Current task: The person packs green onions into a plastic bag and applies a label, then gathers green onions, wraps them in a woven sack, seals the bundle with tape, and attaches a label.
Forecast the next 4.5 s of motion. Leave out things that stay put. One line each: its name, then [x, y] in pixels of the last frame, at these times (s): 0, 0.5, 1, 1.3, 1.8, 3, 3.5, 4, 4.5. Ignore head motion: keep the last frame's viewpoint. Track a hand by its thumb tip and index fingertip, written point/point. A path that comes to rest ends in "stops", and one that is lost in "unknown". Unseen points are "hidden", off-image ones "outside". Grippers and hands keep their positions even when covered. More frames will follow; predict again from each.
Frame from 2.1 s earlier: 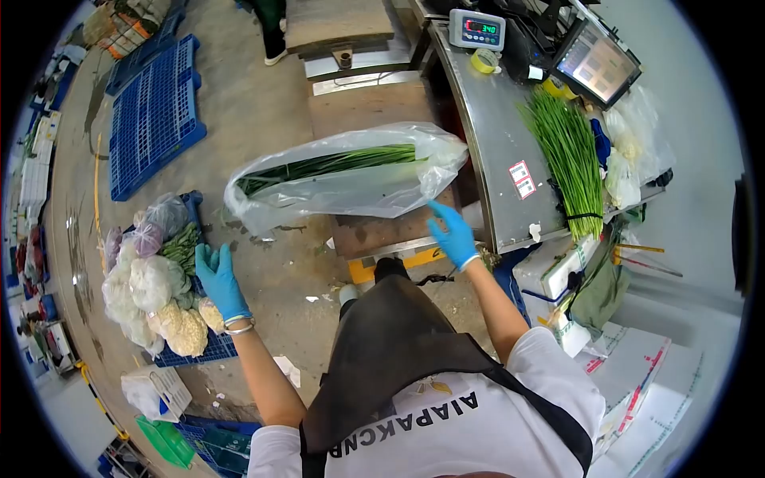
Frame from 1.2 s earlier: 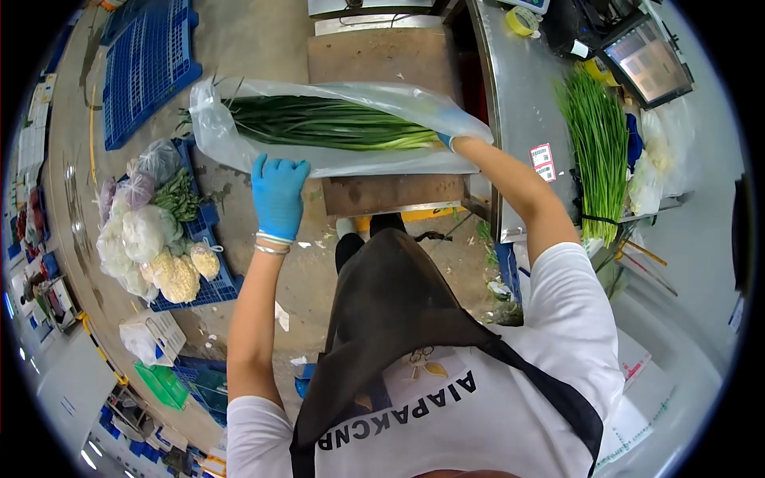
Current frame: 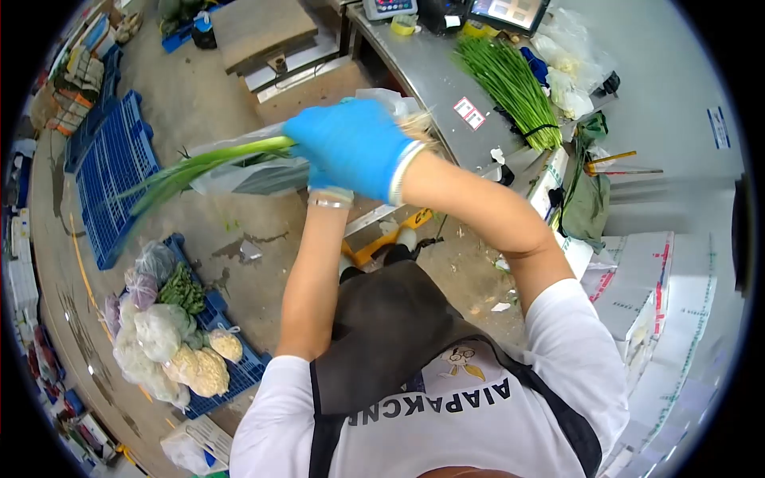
clear plastic bag of green onions: [269, 171] [299, 155] [299, 155] [299, 155] [299, 155] [309, 167] [328, 179] [332, 187] [343, 196]
small handful of green onions: [233, 153] [516, 156] [688, 192] [677, 223] [575, 192] stops
left hand: [349, 114]/[355, 106] [623, 203]/[626, 185] [624, 248]/[624, 248] [549, 224]/[549, 222] [413, 247]/[411, 242] [312, 134]/[316, 137] [342, 154]/[345, 172] [246, 195]/[249, 204] [326, 169]/[322, 181]
right hand: [311, 150]/[309, 138] [628, 205]/[628, 183] [703, 238]/[703, 232] [674, 236]/[673, 235] [535, 202]/[530, 197] [372, 111]/[344, 105] [322, 175]/[303, 160] [318, 194]/[308, 191] [387, 124]/[382, 134]

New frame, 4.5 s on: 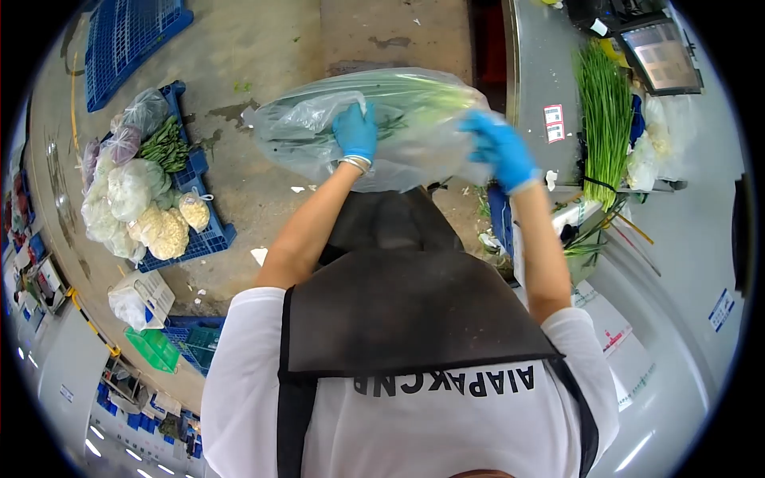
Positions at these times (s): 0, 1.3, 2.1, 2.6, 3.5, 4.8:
clear plastic bag of green onions: [377, 125] [377, 117] [391, 114] [420, 111] [485, 111] [410, 107]
red-bordered white label: [553, 115] [553, 115] [553, 115] [553, 115] [542, 125] [505, 87]
red-bordered white label: [556, 133] [556, 133] [556, 133] [556, 133] [535, 148] [538, 109]
left hand: [374, 103]/[362, 111] [409, 131]/[406, 87] [392, 139]/[394, 111] [421, 147]/[400, 142] [556, 137]/[548, 141] [413, 110]/[398, 78]
right hand: [482, 117]/[468, 119] [432, 144]/[436, 138] [427, 128]/[408, 120] [427, 88]/[428, 87] [560, 140]/[564, 125] [535, 86]/[532, 81]

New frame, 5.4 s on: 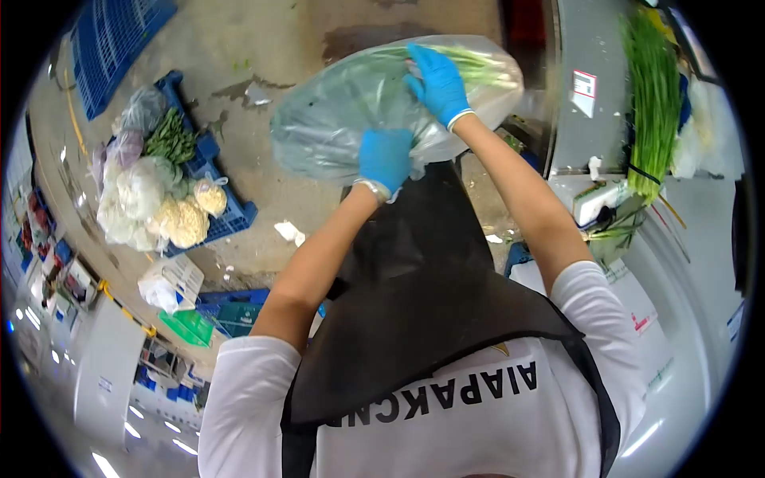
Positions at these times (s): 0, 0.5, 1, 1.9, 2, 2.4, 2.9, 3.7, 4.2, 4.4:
clear plastic bag of green onions: [388, 105] [384, 126] [331, 277] [198, 298] [175, 291] [137, 265] [137, 265] hidden hidden hidden
red-bordered white label: [482, 73] [434, 88] hidden hidden hidden [115, 290] hidden hidden hidden hidden
left hand: [411, 155]/[408, 148] [414, 181]/[416, 178] [381, 305]/[378, 296] [253, 381]/[251, 381] [270, 370]/[270, 369] [304, 328]/[310, 326] [275, 339]/[279, 336] [237, 355]/[239, 352] [227, 360]/[228, 357] [225, 368]/[227, 365]
right hand: [407, 83]/[409, 52] [446, 108]/[441, 65] [406, 260]/[390, 243] [158, 342]/[156, 339] [140, 337]/[138, 336] [143, 281]/[139, 274] [219, 338]/[221, 332] [165, 306]/[166, 302] [187, 352]/[189, 350] [198, 369]/[200, 367]

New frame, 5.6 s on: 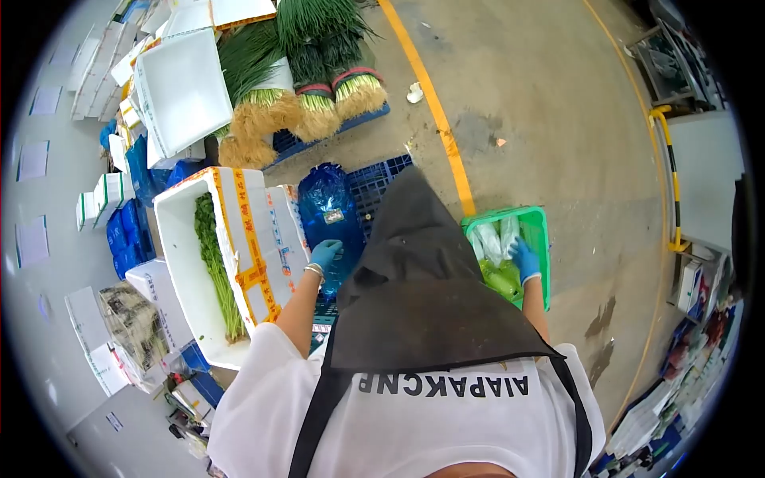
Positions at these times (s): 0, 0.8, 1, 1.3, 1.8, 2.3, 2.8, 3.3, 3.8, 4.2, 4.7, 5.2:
white-wrapped green onion bundle: [317, 17] [317, 17] [317, 17] [317, 17] [317, 17] [308, 5] outside outside outside outside outside outside
left hand: [341, 243]/[342, 243] [372, 77]/[375, 80] [366, 59]/[371, 62] [369, 72]/[374, 73] [365, 61]/[368, 62] [403, 19]/[407, 24] outside/[398, 3] outside/[372, 3] [345, 2]/[348, 6] outside/[353, 3] [354, 11]/[355, 14] [332, 3]/[333, 5]
right hand: [519, 243]/[514, 239] [501, 71]/[498, 76] [486, 57]/[485, 64] [443, 10]/[446, 15] outside outside outside outside outside outside [317, 0]/outside outside

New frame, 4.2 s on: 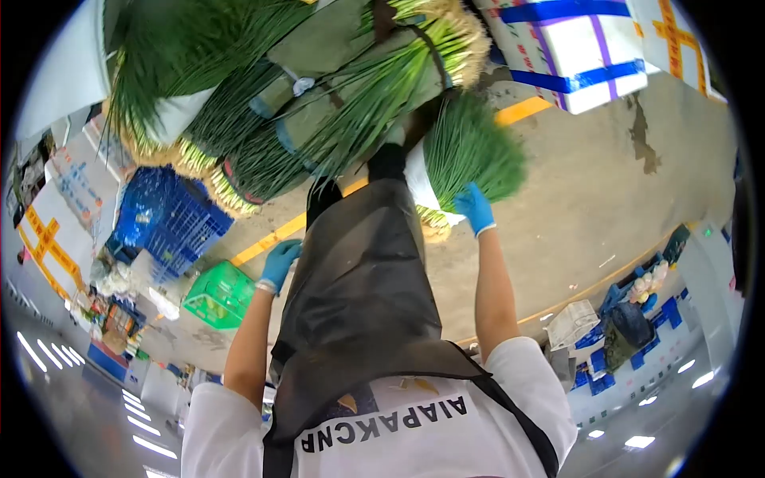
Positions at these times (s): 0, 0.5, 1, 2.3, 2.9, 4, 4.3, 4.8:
white-wrapped green onion bundle: [464, 161] [347, 109] [347, 109] [347, 109] hidden hidden hidden hidden
green onion bundle in green woven sack: [371, 105] [371, 105] [274, 74] [309, 164] [209, 313] [218, 456] [201, 440] [137, 400]
left hand: [297, 247]/[300, 241] [302, 223]/[303, 217] [332, 162]/[333, 157] [329, 144]/[321, 151] [290, 201]/[287, 197] [283, 381]/[283, 383] [283, 374]/[285, 376] [234, 363]/[235, 362]
right hand: [472, 185]/[465, 186] [425, 52]/[445, 46] [413, 59]/[422, 66] [427, 221]/[432, 238] [430, 252]/[433, 273] [248, 421]/[252, 417] [229, 423]/[230, 417] [157, 395]/[154, 387]

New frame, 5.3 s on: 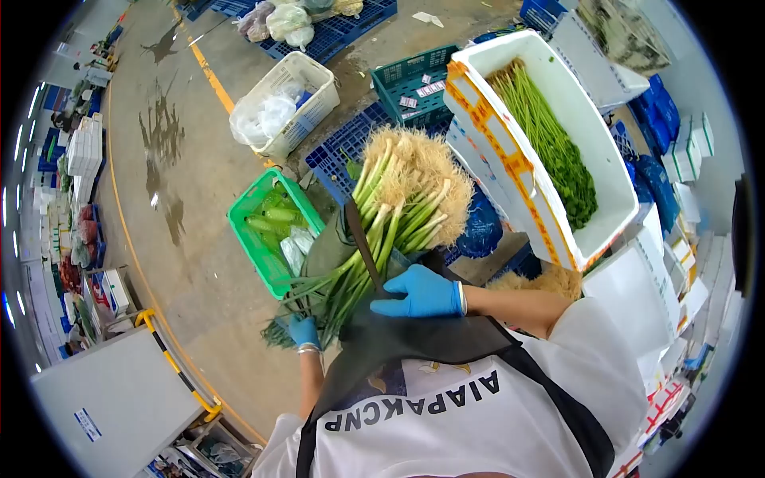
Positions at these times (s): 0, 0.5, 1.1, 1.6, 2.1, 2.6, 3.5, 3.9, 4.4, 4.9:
green onion bundle in green woven sack: [365, 239] [292, 111] [306, 15] outside outside outside outside outside stops
left hand: [311, 317]/[306, 315] [252, 178]/[247, 179] [266, 55]/[261, 56] [299, 1]/[295, 1] outside outside outside outside stops
right hand: [378, 308]/[405, 300] [300, 97]/[320, 109] outside/[336, 1] outside outside outside outside outside outside outside

